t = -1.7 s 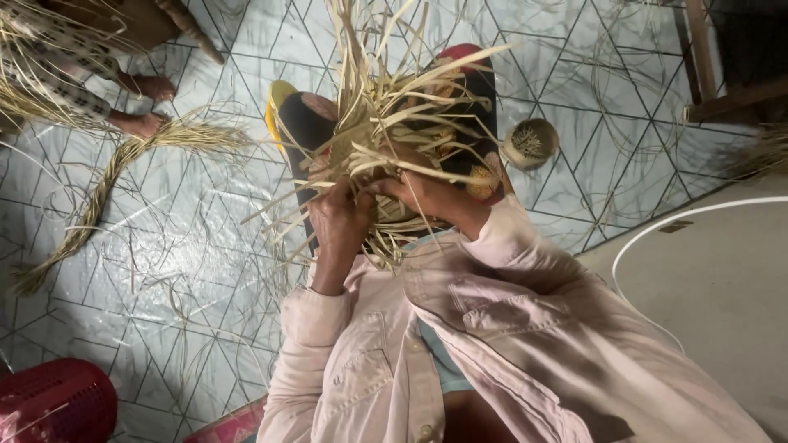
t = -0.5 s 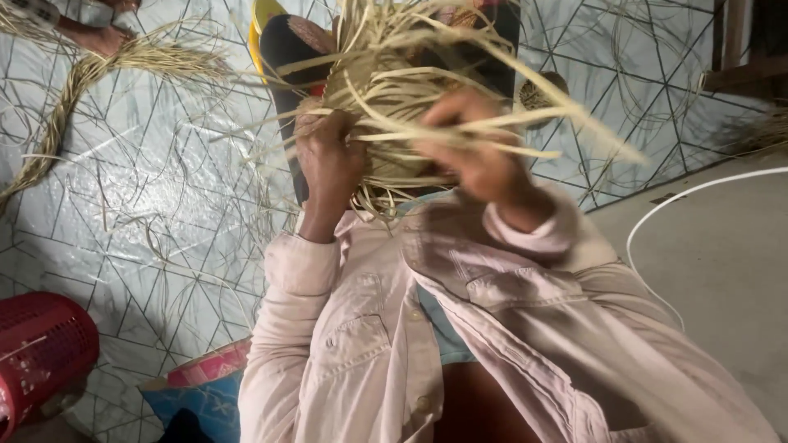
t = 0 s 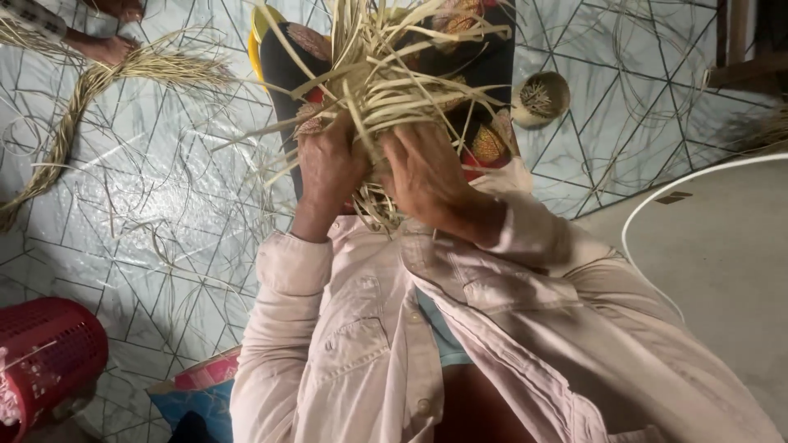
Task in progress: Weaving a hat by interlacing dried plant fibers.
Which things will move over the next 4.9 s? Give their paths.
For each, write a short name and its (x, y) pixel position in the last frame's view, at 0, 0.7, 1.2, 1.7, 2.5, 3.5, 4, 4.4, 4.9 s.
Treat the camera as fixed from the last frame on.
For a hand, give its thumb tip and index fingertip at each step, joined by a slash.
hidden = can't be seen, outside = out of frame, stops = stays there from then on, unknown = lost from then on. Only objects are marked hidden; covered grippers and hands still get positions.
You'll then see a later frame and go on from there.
partly woven straw hat: (379, 116) (378, 131) (376, 122) (386, 105) (384, 89) (379, 90) (380, 90) (381, 91) (379, 101)
left hand: (357, 130)/(358, 116) (257, 66)/(271, 83) (288, 167)/(293, 149) (359, 134)/(338, 160) (353, 134)/(341, 145) (366, 115)/(336, 86) (381, 117)/(367, 119) (385, 114)/(361, 101) (374, 137)/(371, 125)
right hand: (376, 175)/(384, 149) (387, 166)/(389, 171) (384, 164)/(391, 158) (381, 161)/(391, 160) (423, 134)/(419, 135) (381, 91)/(369, 89) (378, 116)/(378, 97) (379, 154)/(378, 143) (394, 146)/(380, 140)

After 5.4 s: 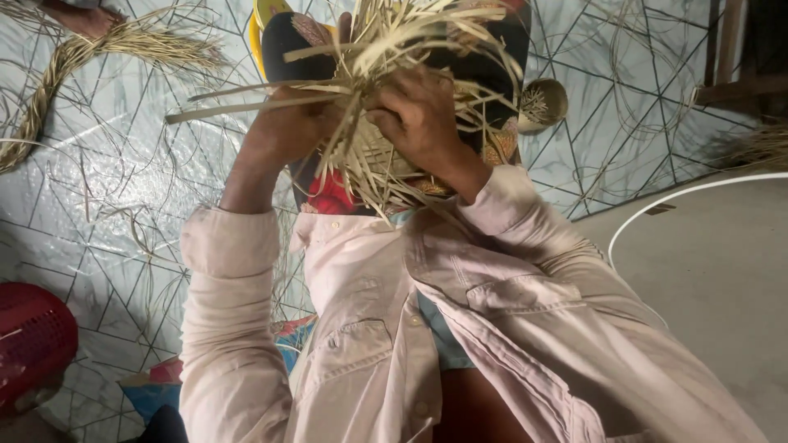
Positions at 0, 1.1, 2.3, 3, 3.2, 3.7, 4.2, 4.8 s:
left hand: (340, 120)/(349, 100) (343, 136)/(344, 148) (330, 144)/(332, 155) (353, 146)/(352, 134) (373, 141)/(365, 132) (343, 139)/(349, 130) (350, 132)/(343, 140) (346, 137)/(342, 148)
right hand: (368, 109)/(370, 105) (341, 126)/(351, 123) (347, 135)/(341, 132) (401, 110)/(396, 110) (377, 123)/(374, 124) (343, 123)/(354, 118) (357, 160)/(362, 161) (358, 174)/(354, 144)

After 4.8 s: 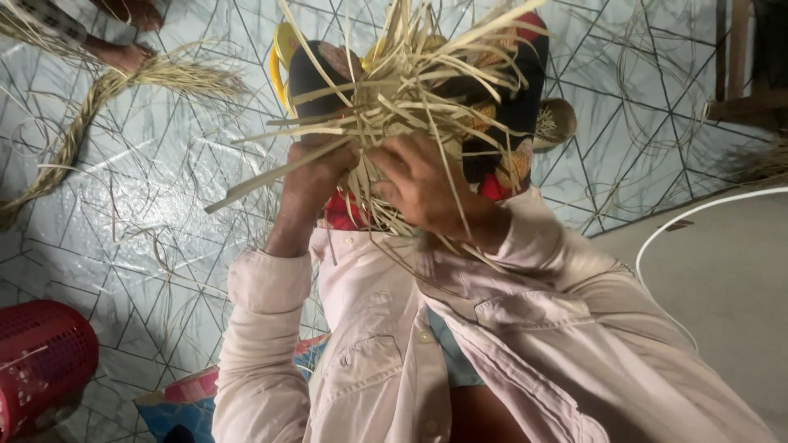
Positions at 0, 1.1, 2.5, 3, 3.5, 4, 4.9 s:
left hand: (356, 151)/(352, 161) (354, 160)/(351, 162) (358, 157)/(354, 161) (355, 161)/(354, 154) (349, 167)/(349, 163) (369, 159)/(358, 164) (367, 167)/(358, 159)
right hand: (368, 186)/(363, 158) (358, 205)/(355, 164) (375, 138)/(383, 141) (395, 134)/(395, 137) (420, 115)/(420, 107) (370, 181)/(389, 174) (374, 154)/(379, 164)

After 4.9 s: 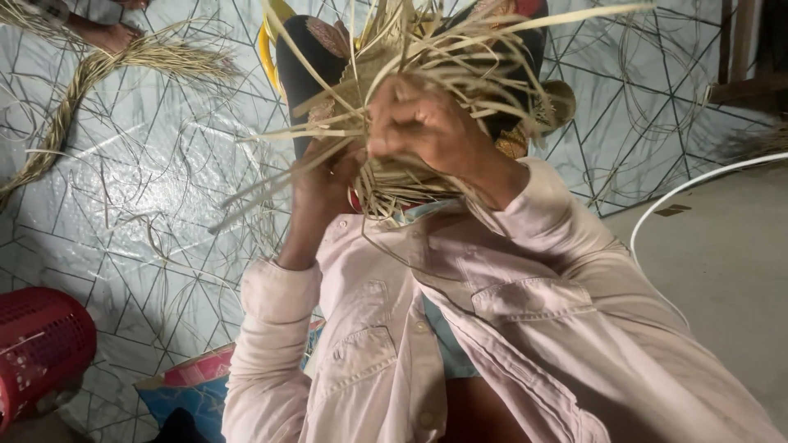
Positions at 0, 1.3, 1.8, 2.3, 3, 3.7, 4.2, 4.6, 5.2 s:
left hand: (366, 153)/(357, 145) (361, 144)/(361, 138) (358, 141)/(359, 131) (369, 135)/(363, 132) (374, 132)/(375, 131) (361, 128)/(364, 125) (364, 142)/(367, 126) (360, 140)/(362, 139) (355, 131)/(356, 132)
right hand: (373, 141)/(378, 150) (378, 124)/(385, 125) (368, 104)/(377, 100) (362, 76)/(358, 71) (370, 96)/(373, 102) (378, 124)/(376, 106) (362, 122)/(376, 120) (361, 114)/(369, 109) (378, 167)/(380, 175)

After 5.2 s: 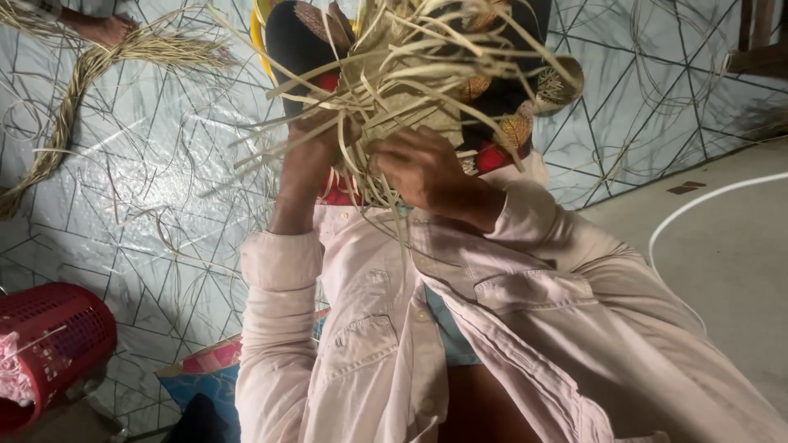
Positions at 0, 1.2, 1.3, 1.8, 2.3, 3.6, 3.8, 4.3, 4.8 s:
left hand: (351, 121)/(353, 123) (362, 133)/(360, 139) (354, 132)/(353, 136) (367, 130)/(360, 127) (363, 127)/(359, 134) (362, 118)/(358, 142) (357, 116)/(358, 123) (365, 132)/(365, 139) (380, 135)/(371, 116)
right hand: (375, 157)/(377, 165) (365, 94)/(357, 95) (374, 106)/(367, 103) (354, 108)/(361, 101) (339, 96)/(362, 96) (375, 122)/(419, 137) (379, 124)/(403, 144) (371, 102)/(367, 97) (369, 74)/(371, 97)

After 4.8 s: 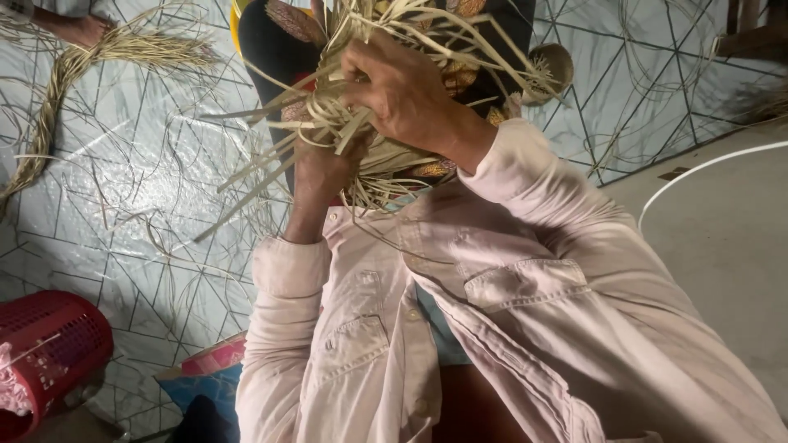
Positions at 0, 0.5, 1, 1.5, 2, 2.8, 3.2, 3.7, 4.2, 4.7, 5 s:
partly woven straw hat: (379, 101) (378, 102) (389, 107) (371, 115) (366, 122) (383, 70) (392, 59) (395, 66) (400, 66) (376, 111) (377, 105)
left hand: (365, 138)/(354, 119) (365, 128)/(357, 111) (352, 112)/(347, 107) (331, 111)/(331, 131) (328, 167)/(324, 144) (338, 96)/(352, 65) (370, 35)/(383, 3) outside (389, 11)/(392, 9) (358, 107)/(356, 114) (337, 112)/(342, 111)
right hand: (349, 78)/(353, 101) (379, 126)/(390, 132) (455, 126)/(501, 60) (361, 163)/(365, 160) (377, 143)/(371, 131) (412, 55)/(410, 8) (441, 15)/outside (437, 22)/outside (428, 42)/outside (354, 140)/(371, 134) (354, 156)/(371, 157)

